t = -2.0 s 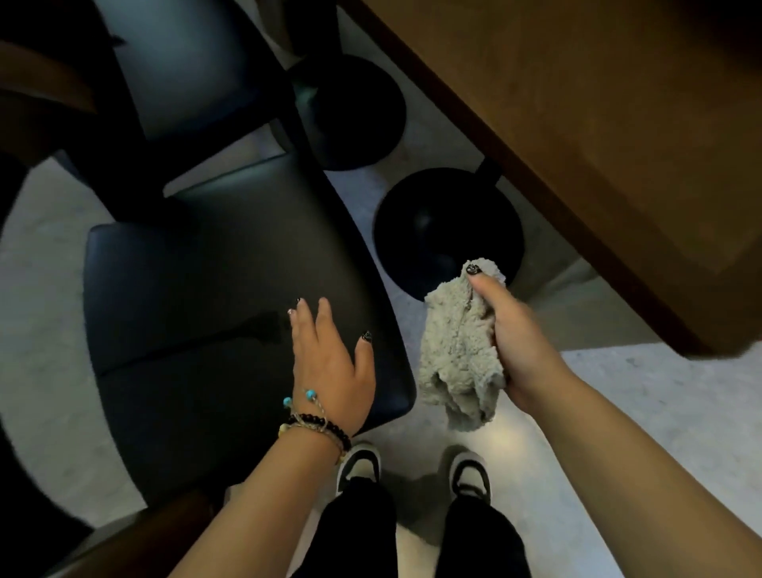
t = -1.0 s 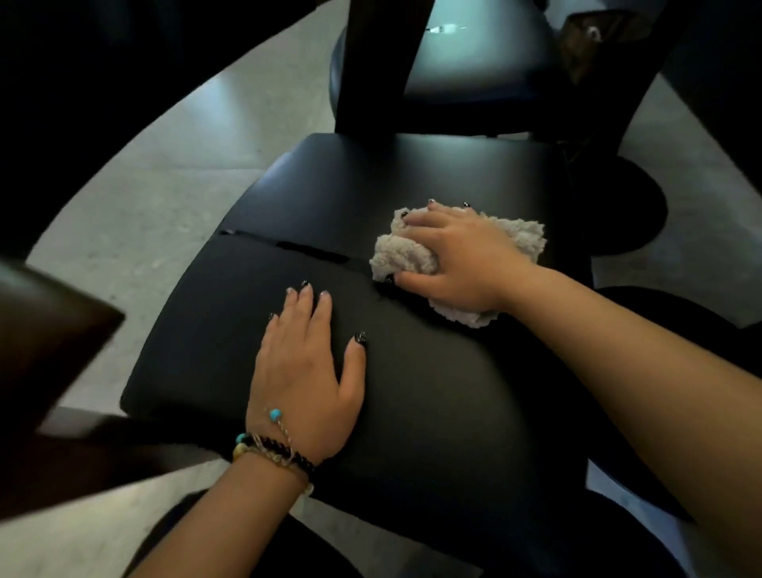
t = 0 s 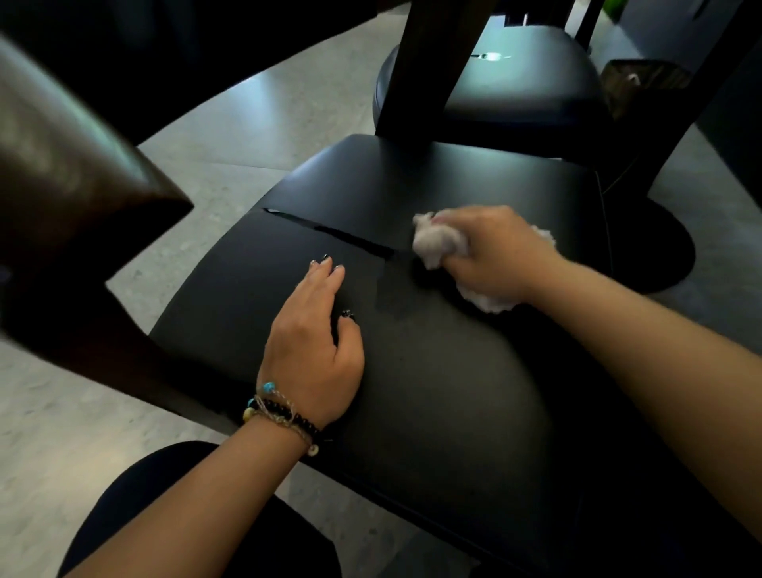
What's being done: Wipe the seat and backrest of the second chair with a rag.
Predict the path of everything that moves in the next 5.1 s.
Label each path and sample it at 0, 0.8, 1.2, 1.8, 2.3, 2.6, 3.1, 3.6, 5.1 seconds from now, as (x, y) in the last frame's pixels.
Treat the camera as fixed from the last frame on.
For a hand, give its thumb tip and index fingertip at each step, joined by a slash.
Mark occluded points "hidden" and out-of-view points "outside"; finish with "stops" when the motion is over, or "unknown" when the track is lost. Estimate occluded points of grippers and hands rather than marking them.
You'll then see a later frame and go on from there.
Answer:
light grey rag: (470, 260) (457, 353) (455, 357) (332, 244) (270, 236) (285, 241) (268, 313) (284, 327) (341, 262)
left hand: (347, 314)/(340, 261) (326, 312)/(324, 268) (325, 352)/(335, 308) (331, 408)/(321, 335) (314, 456)/(298, 374) (317, 468)/(304, 374) (297, 468)/(286, 415) (269, 445)/(283, 423) (243, 366)/(214, 302)
right hand: (446, 256)/(431, 240) (406, 361)/(414, 333) (404, 335)/(400, 303) (314, 221)/(311, 199) (246, 221)/(251, 222) (268, 231)/(258, 226) (250, 303)/(217, 302) (255, 331)/(223, 316) (327, 239)/(340, 217)

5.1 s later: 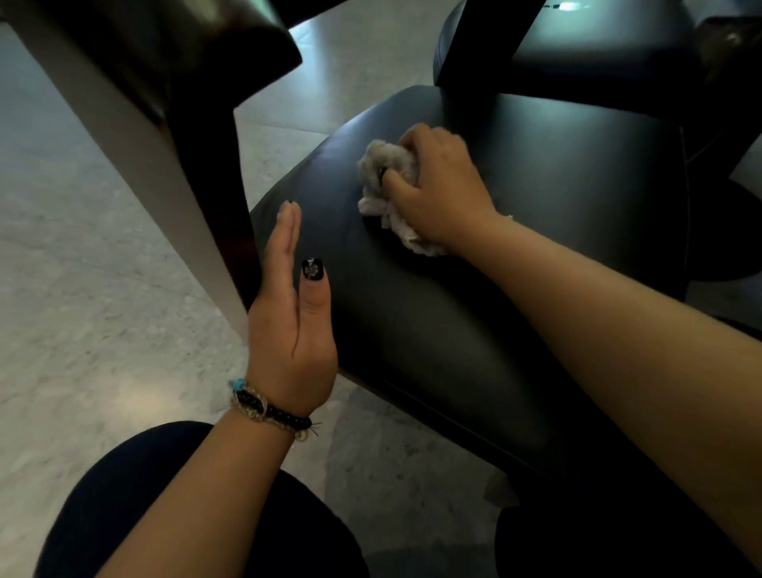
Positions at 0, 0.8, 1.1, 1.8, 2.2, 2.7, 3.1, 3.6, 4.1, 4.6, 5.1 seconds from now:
light grey rag: (399, 197) (477, 380) (420, 276) (519, 326) (580, 231) (560, 300) (547, 297) (552, 300) (485, 274) (495, 234) (519, 195)
left hand: (312, 263)/(287, 208) (314, 246)/(309, 199) (318, 225)/(329, 190) (414, 267)/(401, 208) (413, 270)/(412, 229) (420, 265)/(429, 223) (497, 275)/(496, 269) (436, 245)/(426, 257) (377, 228)/(336, 166) (382, 238)/(359, 184) (436, 223)/(420, 174)
right hand: (389, 170)/(402, 151) (497, 402)/(432, 409) (408, 270)/(359, 248) (520, 338)/(456, 316) (552, 223)/(527, 200) (518, 308)/(508, 250) (563, 277)/(563, 247) (489, 318)/(494, 264) (480, 265)/(468, 225) (461, 226)/(446, 190) (507, 190)/(490, 174)

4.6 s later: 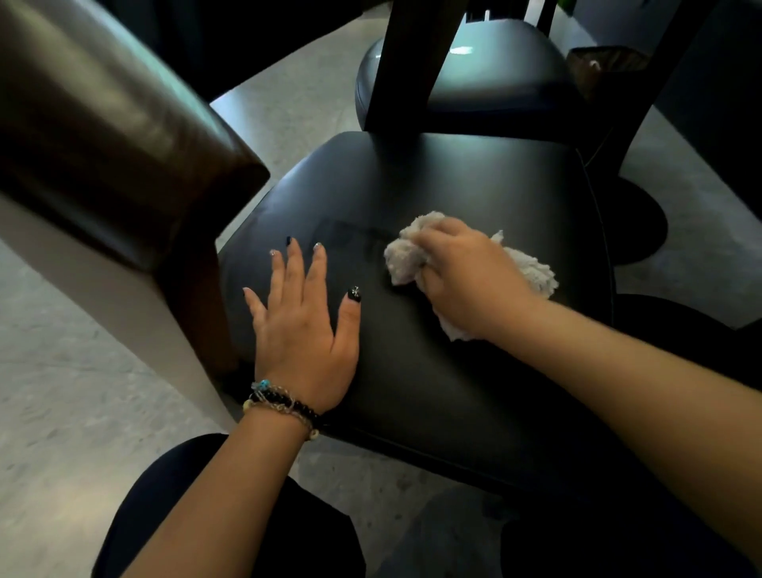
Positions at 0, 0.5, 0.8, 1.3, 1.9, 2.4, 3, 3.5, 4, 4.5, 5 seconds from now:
light grey rag: (452, 272) (464, 230) (458, 248) (430, 203) (395, 202) (418, 148) (364, 196) (320, 204) (344, 156) (413, 152) (536, 192)
left hand: (350, 296)/(316, 244) (399, 273)/(373, 226) (398, 282)/(385, 252) (392, 288)/(394, 269) (387, 294)/(391, 273) stops
right hand: (421, 269)/(399, 236) (453, 227)/(434, 213) (439, 259)/(421, 251) (408, 201)/(399, 191) (380, 198)/(368, 198) (413, 140)/(413, 137) (365, 201)/(329, 191) (302, 194)/(282, 188) (338, 148)/(337, 142) (410, 153)/(397, 137) (528, 191)/(500, 180)

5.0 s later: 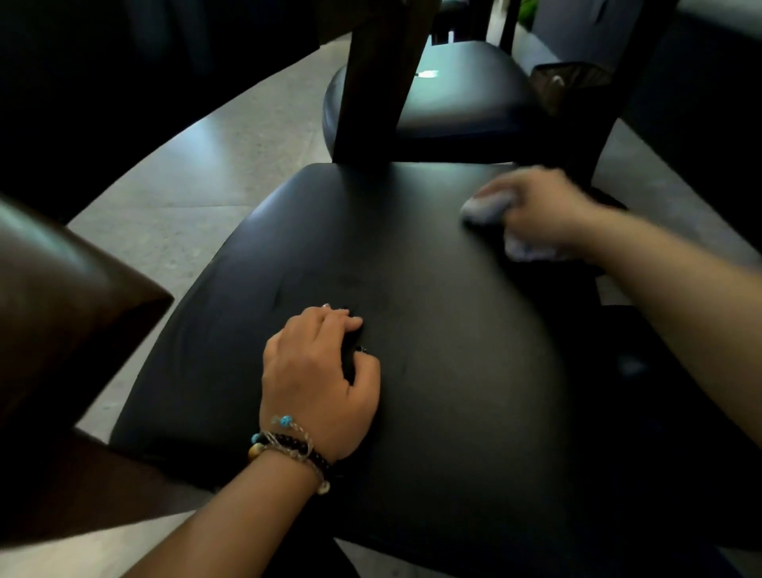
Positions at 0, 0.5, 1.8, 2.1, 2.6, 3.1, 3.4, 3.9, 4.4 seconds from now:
light grey rag: (512, 223) (540, 253) (484, 416) (492, 306) (505, 317) (490, 417) (482, 376) (578, 338) (611, 370)
left hand: (360, 351)/(360, 325) (358, 352)/(353, 322) (323, 324)/(322, 293) (340, 329)/(298, 258) (348, 333)/(343, 292) (346, 332)/(340, 290) (343, 333)/(340, 292) (445, 335)/(438, 280) (540, 338)/(517, 277)
right hand: (503, 222)/(473, 212) (551, 243)/(510, 231) (448, 456)/(400, 439) (470, 291)/(438, 269) (466, 320)/(453, 257) (471, 423)/(423, 379) (467, 382)/(429, 339) (588, 366)/(569, 305) (628, 379)/(616, 331)

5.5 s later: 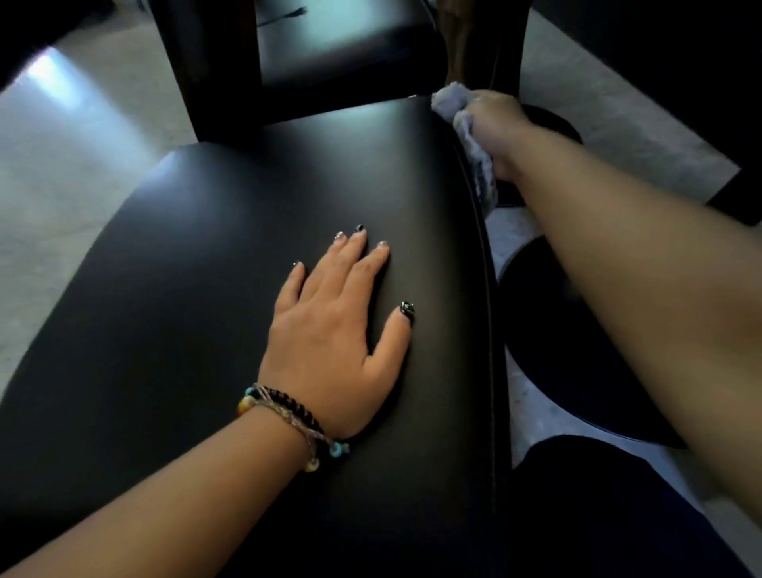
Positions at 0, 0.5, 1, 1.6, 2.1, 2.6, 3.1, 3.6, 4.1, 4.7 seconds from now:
light grey rag: (468, 137) (477, 164) (512, 374) (506, 324) (501, 536) outside outside outside (251, 542) (370, 561)
left hand: (405, 308)/(389, 240) (402, 307)/(386, 242) (406, 306)/(386, 239) (403, 297)/(382, 237) (382, 387)/(374, 305) (281, 547)/(313, 416) outside outside outside outside
right hand: (636, 44)/(649, 47) (480, 172)/(471, 171) (514, 370)/(508, 304) (516, 327)/(482, 313) (540, 534)/(493, 503) outside outside outside outside/(180, 554) outside/(304, 573)

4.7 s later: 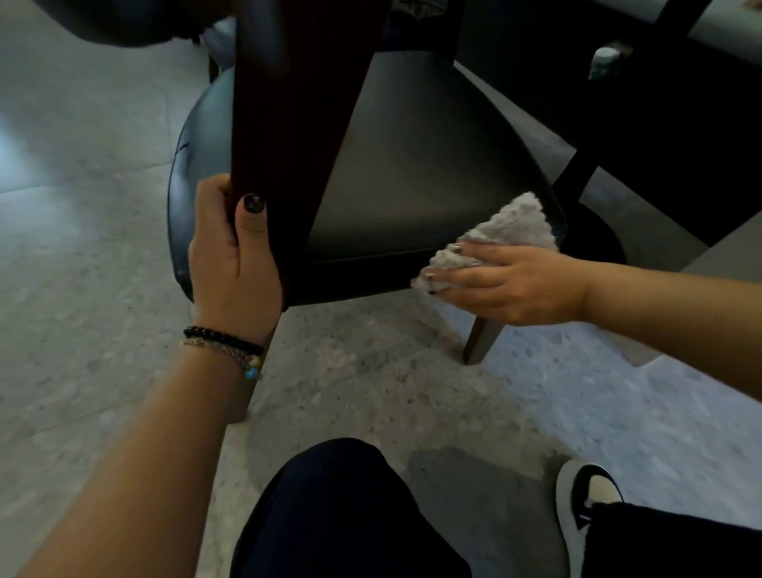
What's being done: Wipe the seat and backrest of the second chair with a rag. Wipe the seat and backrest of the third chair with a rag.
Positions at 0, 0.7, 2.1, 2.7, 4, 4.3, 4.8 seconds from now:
light grey rag: (500, 238) (554, 238) (475, 273) (545, 256) outside hidden hidden
black padded chair with wooden frame: (351, 173) (351, 173) (344, 149) (426, 163) (315, 31) stops
left hand: (246, 193)/(257, 196) (248, 192)/(255, 201) outside/(324, 33) (561, 1)/(479, 74) unknown
right hand: (479, 288)/(447, 283) (554, 267)/(508, 258) (486, 212)/(486, 242) (550, 198)/(540, 226) outside unknown

